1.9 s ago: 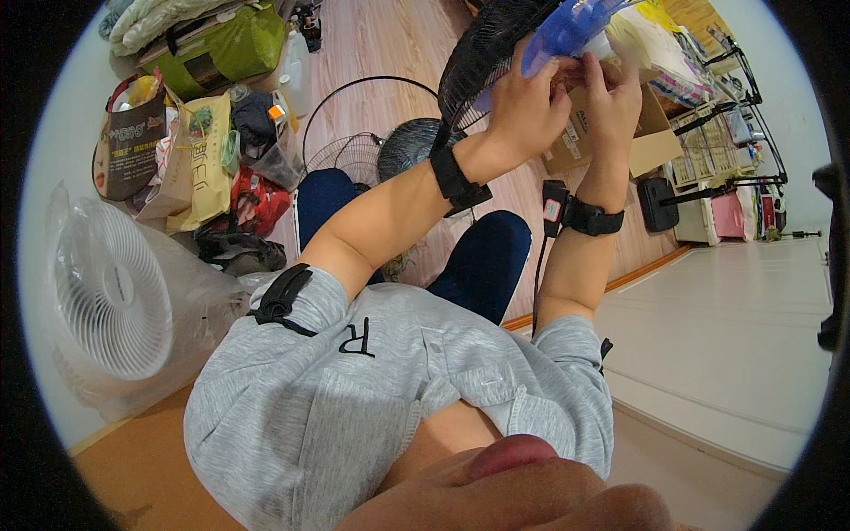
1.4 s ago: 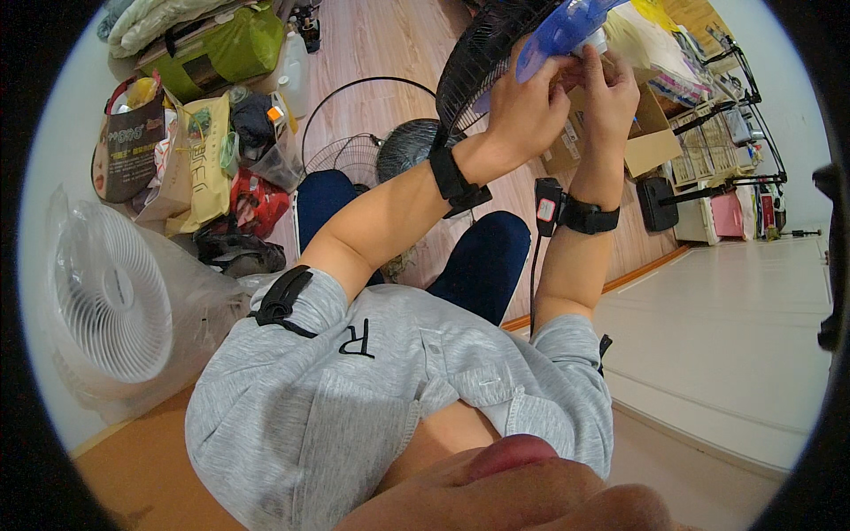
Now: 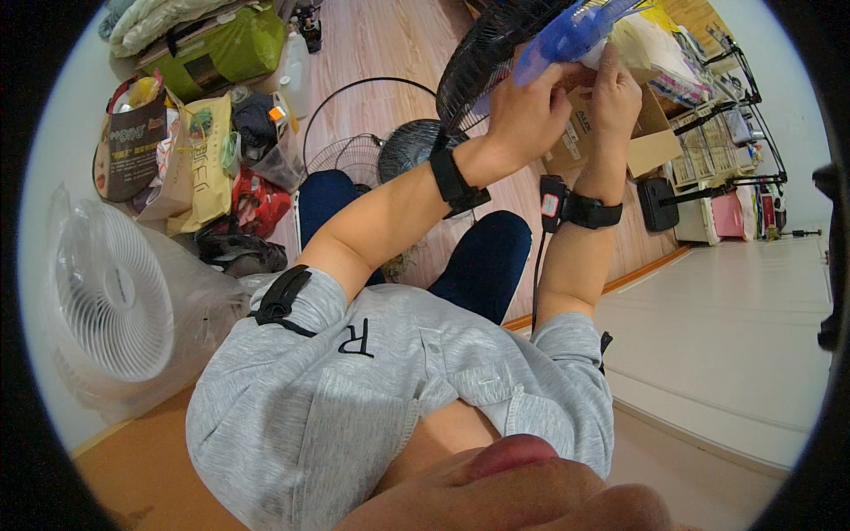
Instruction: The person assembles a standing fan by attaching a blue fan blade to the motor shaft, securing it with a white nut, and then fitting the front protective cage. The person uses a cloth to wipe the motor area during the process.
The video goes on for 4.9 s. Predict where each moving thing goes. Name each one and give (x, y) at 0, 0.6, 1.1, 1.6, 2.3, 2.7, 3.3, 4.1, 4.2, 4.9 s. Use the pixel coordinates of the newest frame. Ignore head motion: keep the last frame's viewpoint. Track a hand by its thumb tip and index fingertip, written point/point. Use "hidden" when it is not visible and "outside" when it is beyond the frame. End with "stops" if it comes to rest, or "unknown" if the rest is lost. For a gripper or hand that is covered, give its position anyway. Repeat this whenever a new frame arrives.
right hand: (591, 46)/(590, 63) (584, 63)/(598, 51) (588, 66)/(601, 52) (591, 60)/(588, 56) (589, 64)/(595, 51) (594, 78)/(607, 49) (591, 68)/(604, 52) (593, 68)/(600, 64) (594, 67)/(597, 63) (610, 51)/(610, 63)

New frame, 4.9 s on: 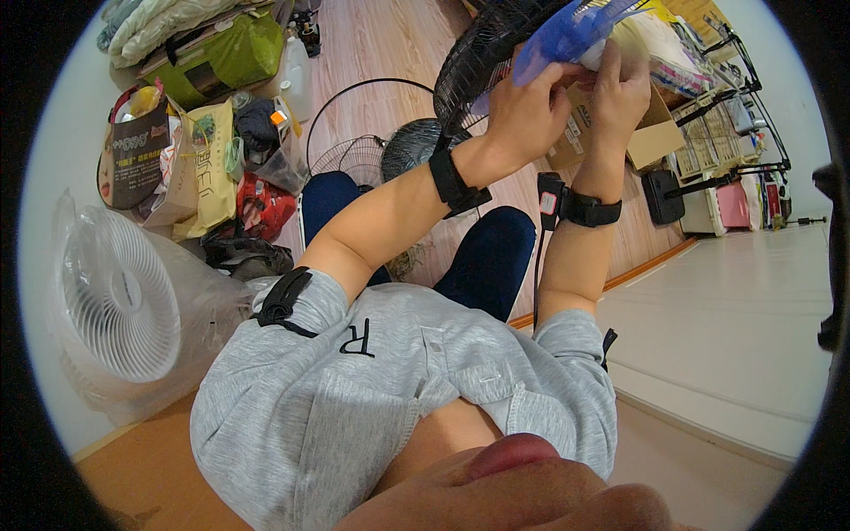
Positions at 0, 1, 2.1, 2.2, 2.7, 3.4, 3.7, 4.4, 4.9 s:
right hand: (605, 41)/(606, 53) (586, 54)/(601, 54) (606, 35)/(610, 54) (596, 42)/(612, 56) (585, 61)/(596, 58) (603, 42)/(599, 58) (584, 66)/(608, 51) stops

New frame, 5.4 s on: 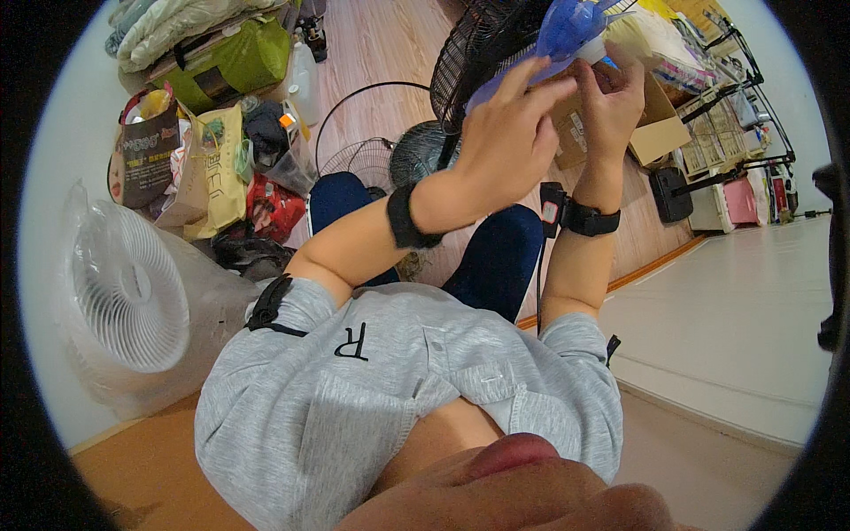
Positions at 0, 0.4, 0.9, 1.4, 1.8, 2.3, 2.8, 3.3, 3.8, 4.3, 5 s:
translucent blue fan blade: (567, 31) (575, 40) (575, 40) (550, 33) (548, 29) (542, 34) (540, 41) (535, 31) (526, 28) (537, 30) (535, 22)
black standing fan: (473, 61) (482, 60) (521, 64) (484, 56) (480, 61) (478, 65) (474, 67) (459, 55) (461, 51) (471, 57) (464, 53)
left hand: (547, 118)/(572, 99) outside (501, 151)/(537, 162) (539, 91)/(533, 52) (557, 75)/(575, 56) (566, 68)/(570, 49) (583, 65)/(570, 46) (559, 52)/(540, 41) (576, 47)/(554, 36) (599, 58)/(565, 50) (577, 36)/(563, 32)
right hand: (579, 61)/(603, 44) (583, 66)/(606, 50) (588, 62)/(614, 58) (572, 51)/(598, 43) (567, 53)/(593, 42) (568, 57)/(593, 44) (579, 58)/(594, 46) (569, 58)/(592, 45) (575, 59)/(593, 46) (584, 64)/(605, 49) (636, 27)/outside

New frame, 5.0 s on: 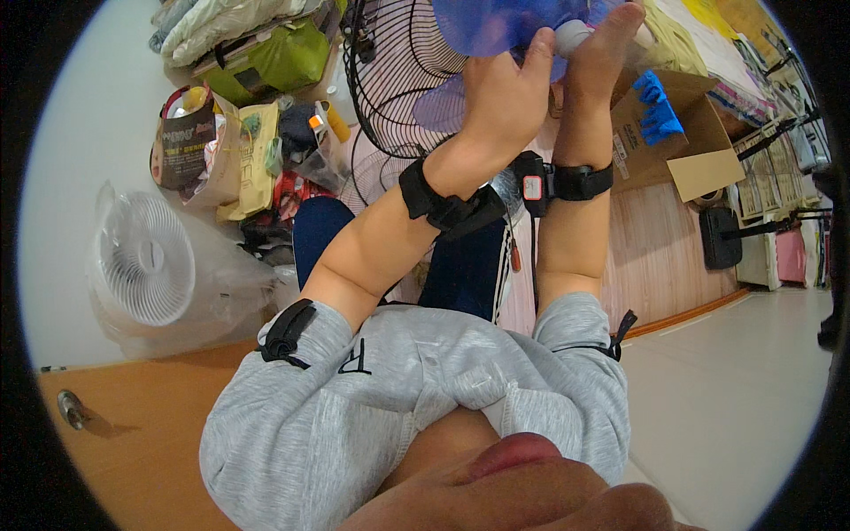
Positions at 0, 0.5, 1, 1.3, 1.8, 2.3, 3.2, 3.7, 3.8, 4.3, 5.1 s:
white plastic blade nut: (572, 37) (593, 54) (596, 49) (596, 44) (592, 47) (577, 40) (577, 37) (583, 40) (586, 40) (583, 42) (576, 40)
translucent blue fan blade: (526, 24) (548, 30) (552, 28) (549, 28) (554, 27) (544, 21) (534, 15) (540, 16) (540, 18) (540, 19) (533, 16)
left hand: (553, 33)/(543, 31) (572, 44)/(561, 42) (569, 43)/(558, 51) (568, 42)/(557, 43) (563, 44)/(551, 71) (555, 37)/(538, 70) (552, 33)/(550, 40) (557, 34)/(549, 45) (561, 38)/(551, 47) (558, 36)/(555, 52) (543, 32)/(537, 54)
right hand: (645, 19)/outside (662, 47)/(665, 31) (578, 53)/(604, 47) (574, 45)/(609, 43) (580, 62)/(607, 38) (572, 28)/(599, 33) (571, 30)/(580, 50) (565, 52)/(596, 44) (570, 51)/(600, 49) (569, 45)/(606, 53) (557, 50)/(596, 22)

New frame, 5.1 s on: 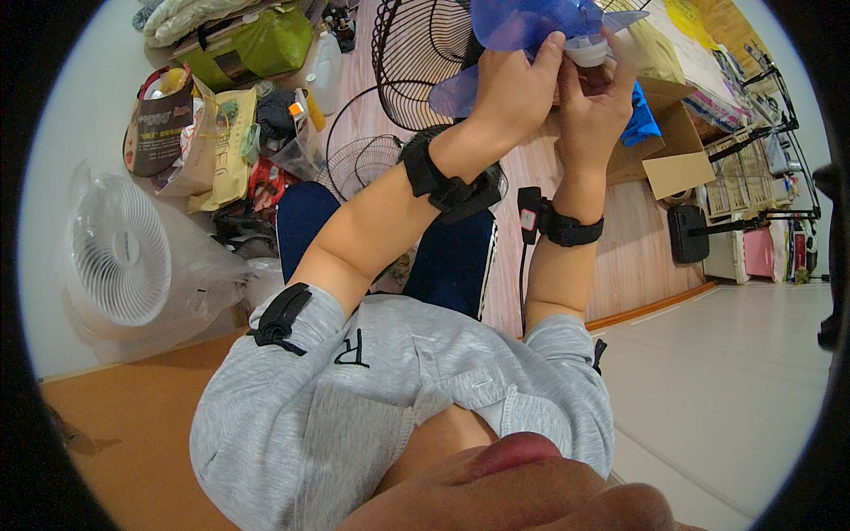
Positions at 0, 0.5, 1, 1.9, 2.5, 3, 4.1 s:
white plastic blade nut: (586, 49) (594, 72) (591, 70) (593, 105) (594, 87) (598, 89) hidden
translucent blue fan blade: (545, 21) (550, 37) (546, 38) (548, 43) (556, 25) (575, 36) (593, 63)
black standing fan: (442, 53) (442, 53) (442, 53) (470, 63) (481, 50) (518, 56) (529, 52)
left hand: (552, 37)/(539, 56) (549, 46)/(544, 73) (479, 91)/(486, 50) (464, 60)/(477, 73) (451, 11)/(463, 23) outside outside
right hand: (563, 55)/(602, 34) (572, 80)/(606, 52) (576, 74)/(593, 52) (552, 80)/(615, 62) (544, 69)/(613, 40) (553, 69)/(616, 45) (611, 61)/(592, 53)

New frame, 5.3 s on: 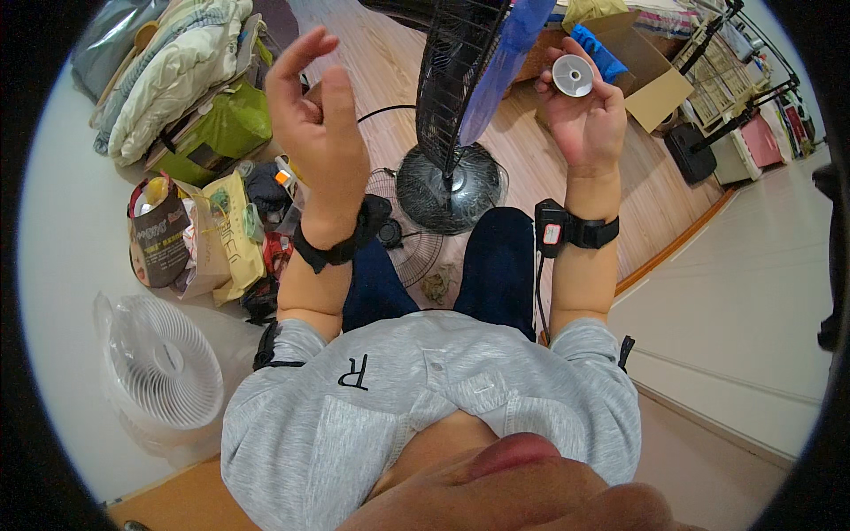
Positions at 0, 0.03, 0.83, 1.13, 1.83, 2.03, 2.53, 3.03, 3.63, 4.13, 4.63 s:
white plastic blade nut: (572, 76) (571, 73) (555, 29) (547, 25) (545, 26) (545, 26) (549, 25) (554, 28) (559, 31) (551, 25) (531, 22)
translucent blue fan blade: (518, 33) (518, 33) (519, 26) (513, 26) (512, 22) (512, 22) (515, 19) (540, 20) (524, 31) (520, 18) (491, 25)
black standing fan: (458, 64) (458, 64) (454, 58) (454, 59) (442, 56) (448, 58) (456, 52) (474, 59) (468, 62) (456, 57) (405, 70)
left hand: (332, 67)/(309, 37) (342, 75)/(314, 38) (468, 153)/(402, 29) (463, 146)/(392, 34) (382, 33)/outside outside outside outside outside outside (408, 189)/(360, 162)
right hand: (600, 78)/(565, 37) (597, 75)/(566, 37) (535, 41)/(558, 14) (537, 41)/(553, 12) (535, 43)/(554, 7) (533, 43)/(551, 9) (538, 42)/(556, 8) (548, 47)/(565, 16) (549, 38)/(556, 22) (537, 37)/(549, 12) (523, 37)/(534, 7)

